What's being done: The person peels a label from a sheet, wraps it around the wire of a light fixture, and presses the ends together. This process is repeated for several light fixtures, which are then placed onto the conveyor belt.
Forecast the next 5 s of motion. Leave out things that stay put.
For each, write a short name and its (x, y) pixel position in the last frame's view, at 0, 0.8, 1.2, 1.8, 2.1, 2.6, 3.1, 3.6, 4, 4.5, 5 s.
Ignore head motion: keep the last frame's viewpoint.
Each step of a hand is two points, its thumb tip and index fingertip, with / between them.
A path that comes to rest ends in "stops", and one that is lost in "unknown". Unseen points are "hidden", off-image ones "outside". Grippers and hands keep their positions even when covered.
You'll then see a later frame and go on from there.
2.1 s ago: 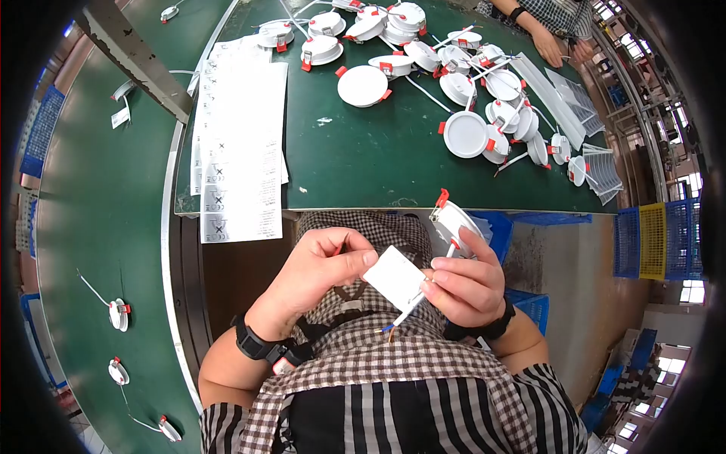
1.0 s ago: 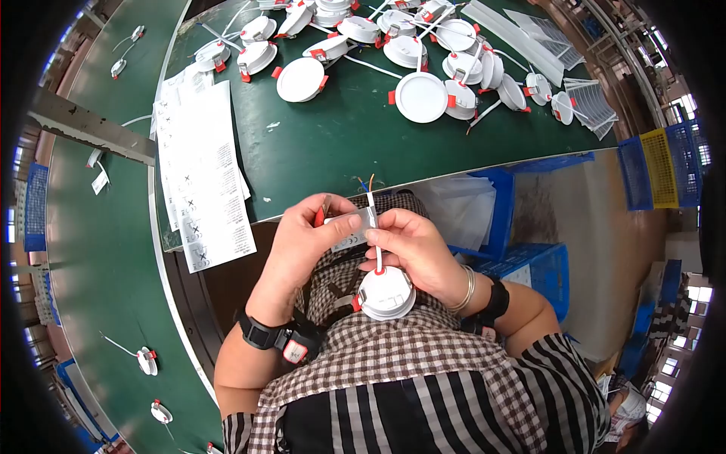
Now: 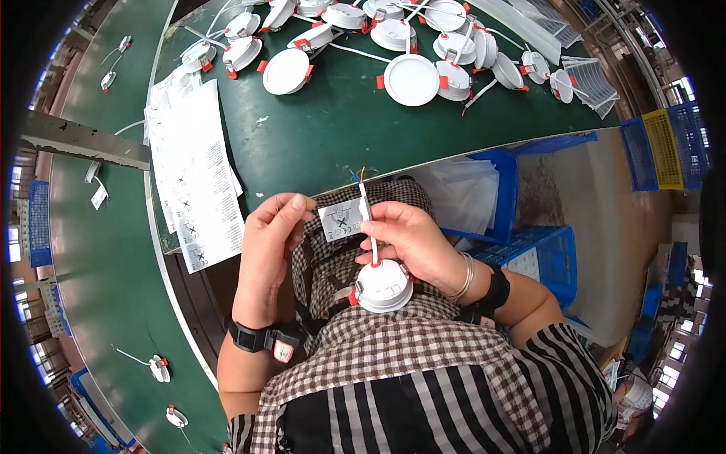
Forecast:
white round light fixture with label tag: (382, 286) (382, 286) (384, 284) (367, 159) (340, 166) (344, 149) (337, 151) (342, 164) (324, 167) stops
small red utility knife: (310, 218) (301, 232) (304, 229) (247, 250) (298, 241) (310, 224) (310, 226) (331, 227) (330, 221) (329, 231) (303, 220)
left hand: (300, 199)/(310, 204) (332, 229)/(323, 238) (334, 228)/(326, 234) (295, 235)/(291, 224) (327, 245)/(327, 233) (335, 226)/(336, 226) (340, 226)/(339, 225) (351, 235)/(347, 224) (337, 228)/(335, 226) (344, 237)/(340, 231) (324, 227)/(325, 226)
right hand: (367, 223)/(359, 220) (367, 222)/(362, 224) (368, 229)/(366, 224) (385, 255)/(389, 257) (363, 245)/(368, 253) (387, 203)/(382, 193) (360, 228)/(356, 228) (361, 241)/(362, 241) stops

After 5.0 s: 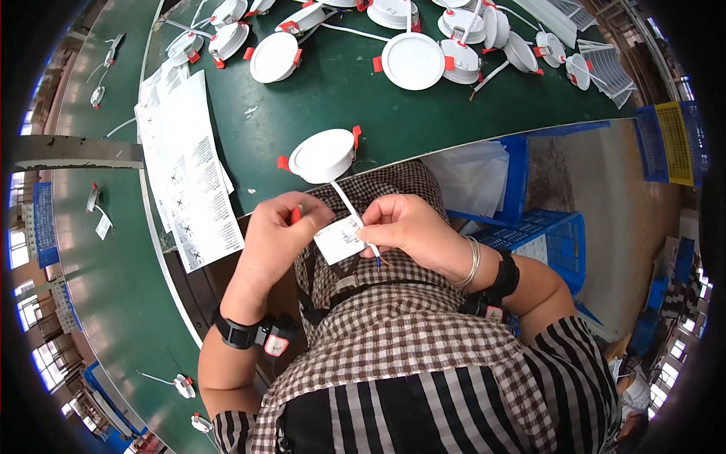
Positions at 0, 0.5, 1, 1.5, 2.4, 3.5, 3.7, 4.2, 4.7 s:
white round light fixture with label tag: (321, 155) (312, 161) (314, 164) (315, 161) (310, 164) (299, 163) (283, 153) (347, 229) (352, 193)
small red utility knife: (298, 212) (326, 219) (328, 224) (298, 210) hidden (287, 271) (267, 236) (223, 156) (231, 147)
left hand: (321, 219)/(323, 217) (331, 225)/(330, 219) (341, 231)/(327, 229) (316, 216)/(320, 217) (320, 222)/(328, 223) (289, 256)/(292, 239) (277, 230)/(275, 209) (275, 136)/(270, 153) (229, 126)/(248, 126)
right hand: (360, 232)/(359, 232) (356, 238)/(357, 238) (354, 240)/(355, 240) (354, 236)/(354, 236) (351, 239)/(350, 239) (357, 216)/(350, 204) (354, 192)/(319, 158) (338, 128)/(332, 125) (342, 87)/(339, 90)

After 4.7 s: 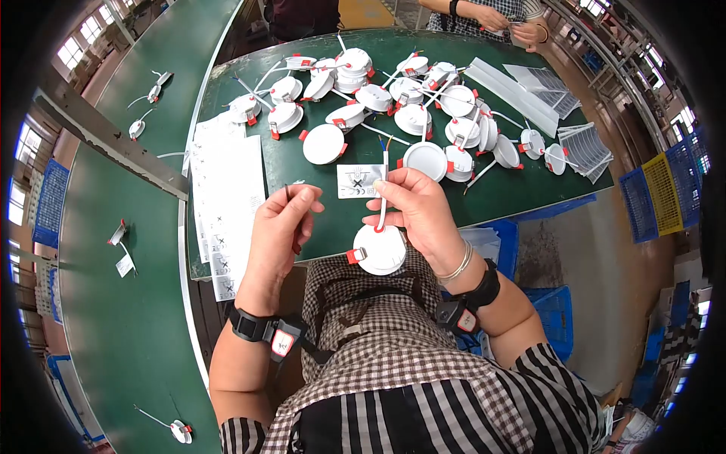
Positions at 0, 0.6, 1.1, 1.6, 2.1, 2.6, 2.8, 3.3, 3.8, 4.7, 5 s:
white round light fixture with label tag: (379, 250) (369, 228) (365, 225) (363, 236) (367, 240) (367, 243) (366, 243) (370, 247) (378, 236) hidden hidden
left hand: (309, 192)/(318, 195) (337, 199)/(332, 202) (329, 190)/(327, 196) (328, 191)/(325, 196) (329, 190)/(329, 195) (330, 190)/(331, 196) (327, 188)/(329, 190) (355, 201)/(353, 203) (351, 216)/(350, 211) (347, 264)/(345, 266) (316, 292)/(317, 289)
right hand: (381, 183)/(378, 184) (372, 176)/(370, 178) (363, 169)/(361, 172) (360, 185)/(361, 177) (365, 187)/(361, 181) (366, 189)/(360, 185) (369, 183)/(364, 182) (371, 182)/(366, 184) (381, 194)/(376, 176) (529, 327)/(529, 328) (515, 320)/(514, 318)

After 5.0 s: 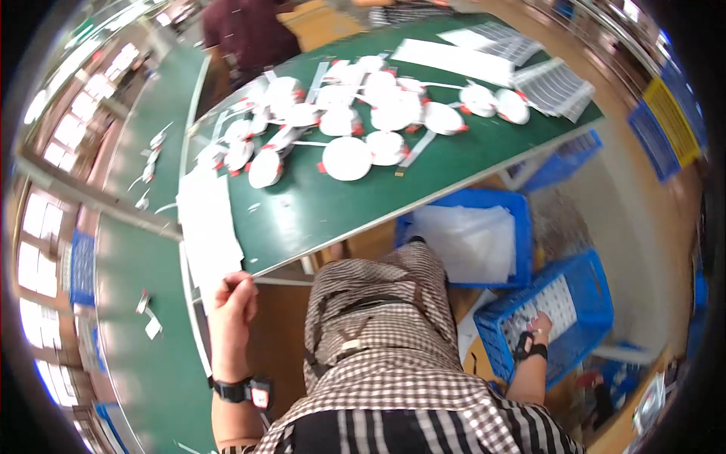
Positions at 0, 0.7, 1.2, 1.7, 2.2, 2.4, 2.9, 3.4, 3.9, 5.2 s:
white round light fixture with red clips: (347, 158) (347, 158) (347, 158) (347, 158) (347, 158) (347, 158) (347, 158) (347, 158) (348, 156) (289, 323)
silver printed label: hidden hidden (208, 243) (208, 243) (204, 240) (219, 267) (256, 281) (286, 272) (263, 249) (270, 265)
small red utility knife: hidden hidden (177, 283) (185, 249) (187, 246) (194, 249) (216, 256) (247, 265) (226, 289) (232, 282)
left hand: (243, 283)/(245, 281) (169, 348)/(173, 344) (176, 289)/(176, 281) (184, 252)/(182, 254) (189, 249)/(184, 252) (205, 282)/(195, 281) (225, 290)/(210, 288) (255, 268)/(247, 255) (233, 283)/(224, 272) (240, 279)/(239, 280)
right hand: (534, 311)/(535, 309) (288, 303)/(280, 295) (209, 280)/(194, 263) (207, 259)/(194, 241) (196, 243)/(196, 231) (195, 228)/(207, 228) (248, 285)/(249, 272) (273, 259)/(276, 254) (322, 172)/(337, 133) (270, 306)/(267, 303)

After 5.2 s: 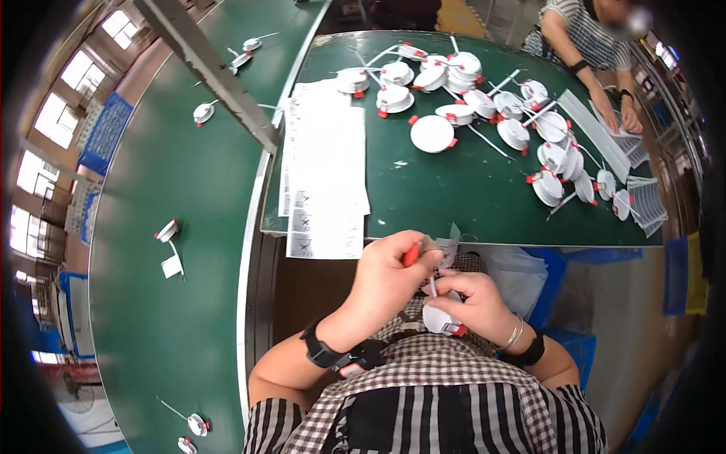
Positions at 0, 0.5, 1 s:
white round light fixture with red clips: (444, 314) (456, 308) (452, 301)
silver printed label: (447, 245) (437, 232) (470, 187)
small red utility knife: (413, 253) (412, 218) (437, 230)
left hand: (431, 254)/(426, 255) (433, 227)/(429, 230) (437, 227)/(454, 213)
right hand: (439, 293)/(429, 286) (447, 288)/(437, 282) (444, 279)/(431, 271)

